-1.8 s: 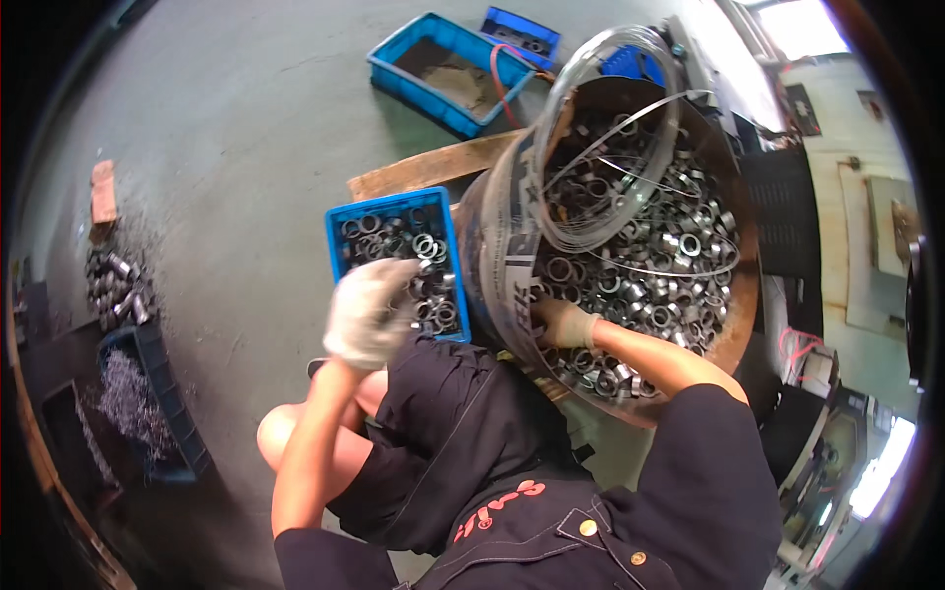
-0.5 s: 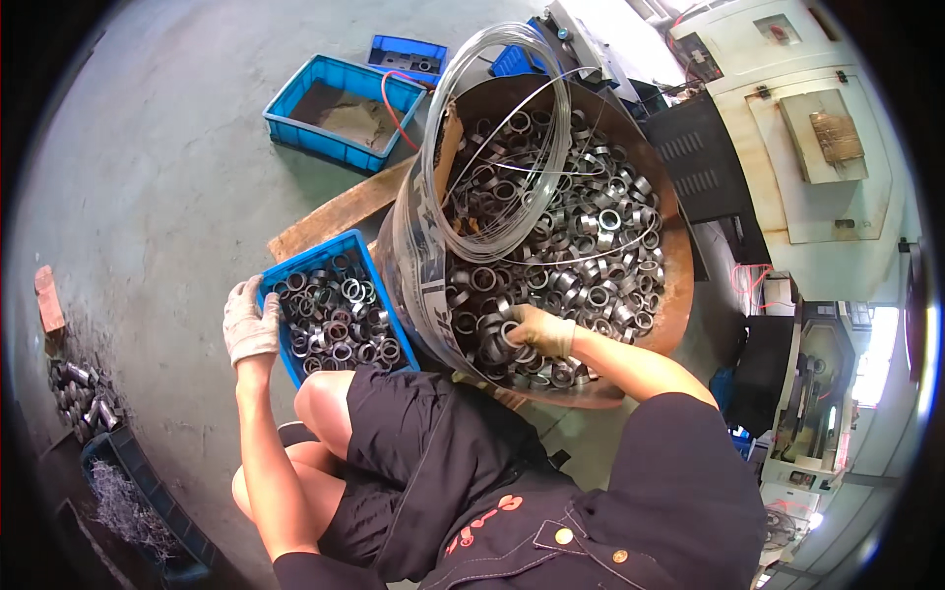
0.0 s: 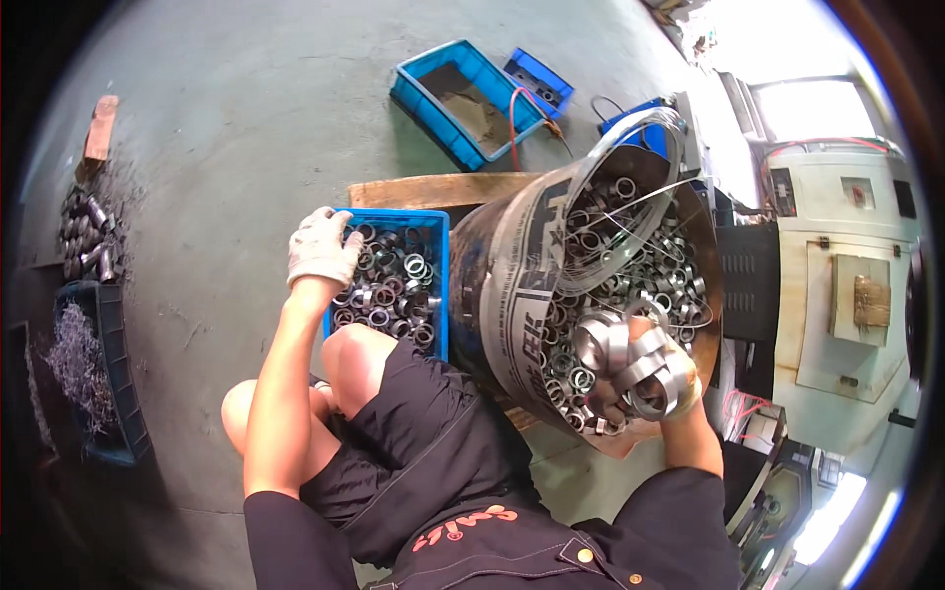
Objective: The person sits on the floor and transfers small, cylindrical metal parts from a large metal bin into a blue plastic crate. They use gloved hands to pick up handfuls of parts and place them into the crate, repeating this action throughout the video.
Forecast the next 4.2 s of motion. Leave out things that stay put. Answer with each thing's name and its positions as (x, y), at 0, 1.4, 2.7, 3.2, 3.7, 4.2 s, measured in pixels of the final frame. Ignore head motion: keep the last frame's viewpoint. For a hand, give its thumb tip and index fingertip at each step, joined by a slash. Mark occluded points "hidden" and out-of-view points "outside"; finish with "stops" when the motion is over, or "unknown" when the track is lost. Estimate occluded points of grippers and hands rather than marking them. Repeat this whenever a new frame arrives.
left hand: (357, 236)/(344, 215) (348, 237)/(334, 215) (369, 260)/(365, 238) (385, 269)/(382, 248) (386, 274)/(385, 253) (379, 282)/(378, 260)
right hand: (614, 366)/(590, 336) (598, 451)/(579, 449) (557, 411)/(552, 376) (552, 410)/(548, 370) (553, 403)/(543, 369) (554, 402)/(545, 372)

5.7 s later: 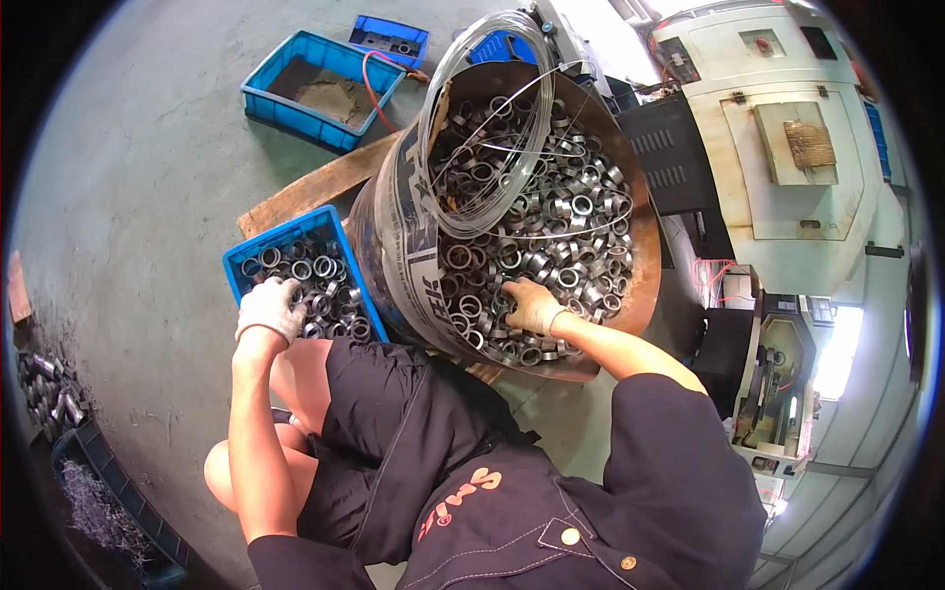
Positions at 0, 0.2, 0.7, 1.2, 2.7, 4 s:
handful of metal rings: (506, 301) (511, 296) (481, 304) (296, 300) hidden hidden
left hand: (299, 308)/(293, 288) (299, 312)/(292, 293) (290, 318)/(283, 304) (275, 318)/(268, 312) (281, 334)/(279, 319) (294, 326)/(293, 317)
right hand: (509, 321)/(503, 291) (512, 314)/(508, 292) (495, 314)/(466, 273) (325, 306)/(304, 268) (414, 300)/(414, 250) (418, 299)/(410, 259)

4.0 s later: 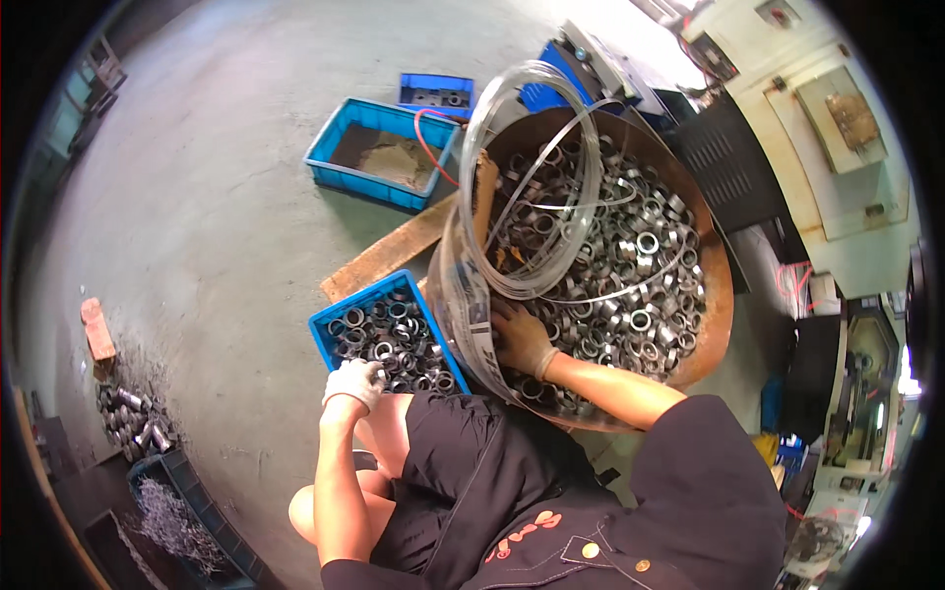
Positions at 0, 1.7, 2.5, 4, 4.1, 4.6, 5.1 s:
left hand: (379, 381)/(378, 372) (372, 380)/(367, 373) (372, 377)/(371, 371) (340, 380)/(334, 369) (340, 381)/(335, 369) (381, 362)/(350, 323) (361, 383)/(355, 357)
right hand: (495, 353)/(486, 316) (497, 362)/(480, 341) (495, 382)/(476, 361) (387, 379)/(366, 368) (389, 369)/(369, 357) (360, 362)/(367, 360) (496, 378)/(470, 368)

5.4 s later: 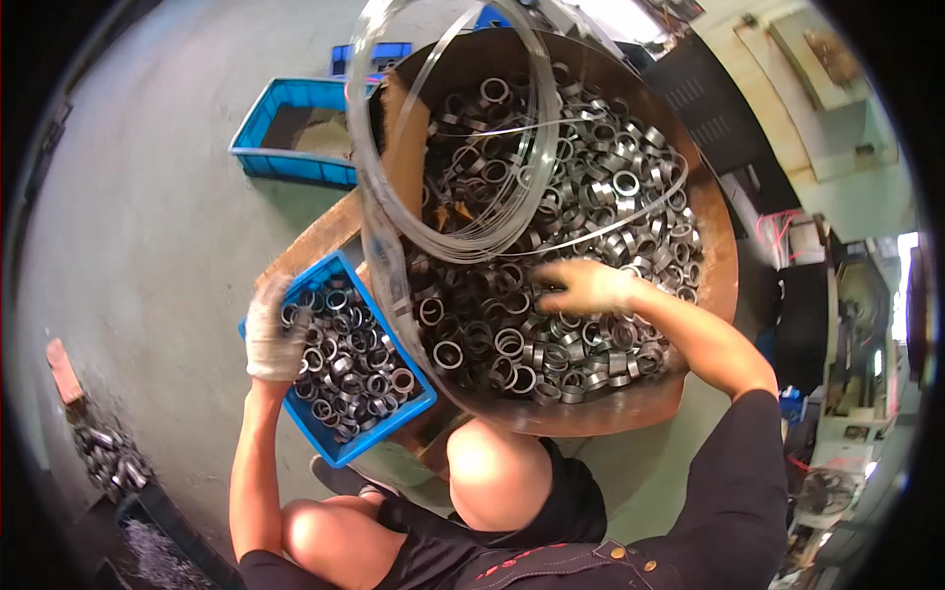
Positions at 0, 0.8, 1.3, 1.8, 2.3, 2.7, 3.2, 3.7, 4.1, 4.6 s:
handful of metal rings: hidden hidden hidden hidden hidden hidden hidden hidden (519, 266) (399, 494)
left hand: (301, 320)/(291, 285) (447, 386)/(429, 378) (464, 371)/(422, 384) (462, 366)/(425, 380) (458, 380)/(426, 382) (489, 376)/(454, 370) (504, 343)/(481, 342) (486, 328)/(459, 342) (483, 332)/(458, 340) (309, 375)/(303, 367)
right hand: (547, 310)/(533, 278) (493, 369)/(470, 327) (490, 382)/(443, 352) (491, 377)/(449, 356) (491, 375)/(450, 358) (489, 376)/(466, 354) (487, 332)/(482, 322) (482, 329)/(473, 312) (531, 294)/(507, 267) (420, 524)/(377, 476)

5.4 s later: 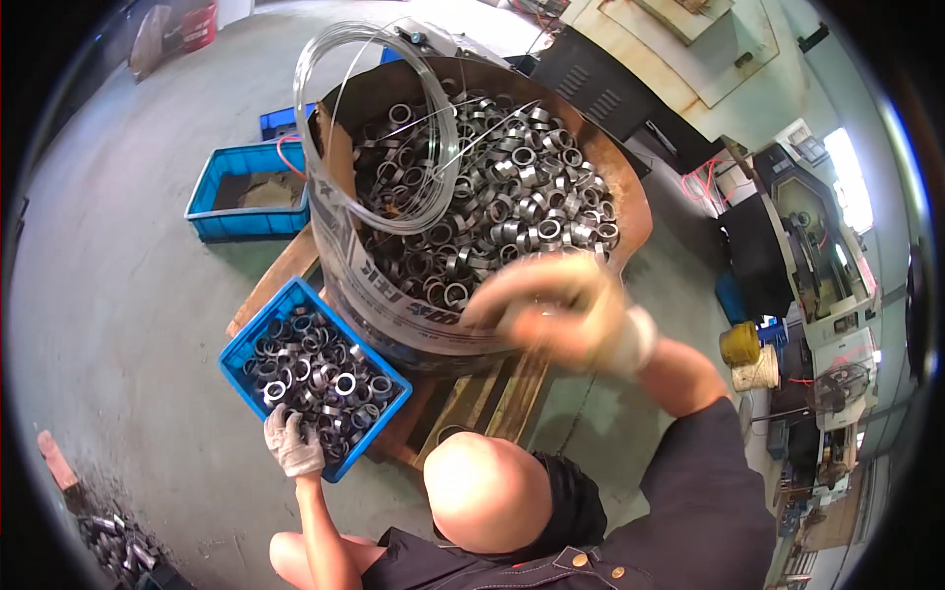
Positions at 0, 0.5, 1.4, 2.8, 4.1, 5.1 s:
right hand: (504, 324)/(470, 290) (512, 222)/(523, 173) (523, 221)/(512, 181) (513, 217)/(502, 197) (514, 226)/(497, 210) (516, 215)/(506, 196)

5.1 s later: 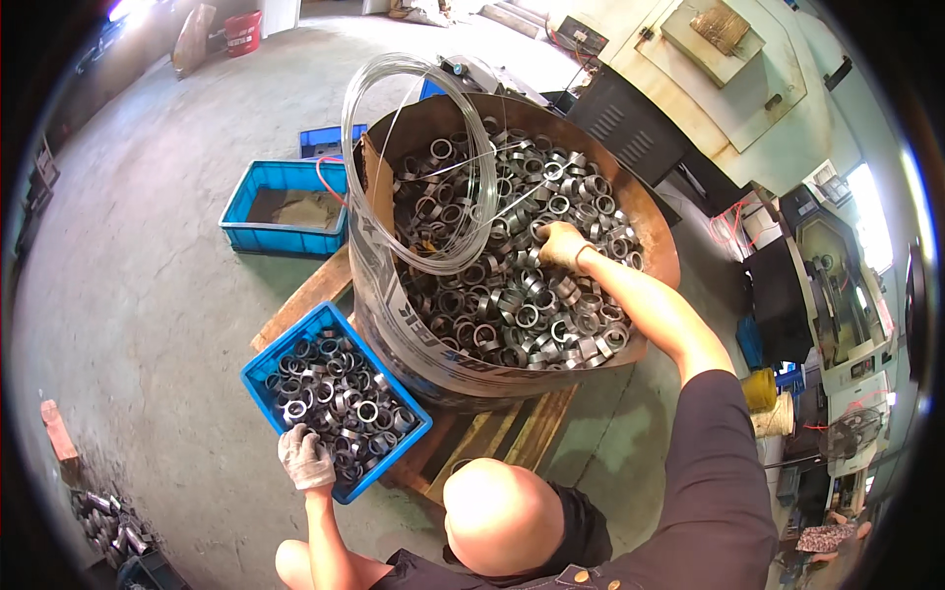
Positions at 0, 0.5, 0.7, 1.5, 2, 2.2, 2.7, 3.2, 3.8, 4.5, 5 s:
handful of metal rings: (545, 243) (550, 253) (574, 268) (348, 435) hidden hidden hidden hidden hidden hidden hidden
right hand: (543, 257)/(534, 237) (554, 255)/(540, 241) (597, 285)/(579, 259) (374, 435)/(358, 413) (544, 322)/(536, 284) (567, 250)/(553, 225) (572, 298)/(522, 277) (561, 286)/(526, 278) (567, 308)/(536, 302) (563, 303)/(550, 301) (562, 301)/(548, 295)

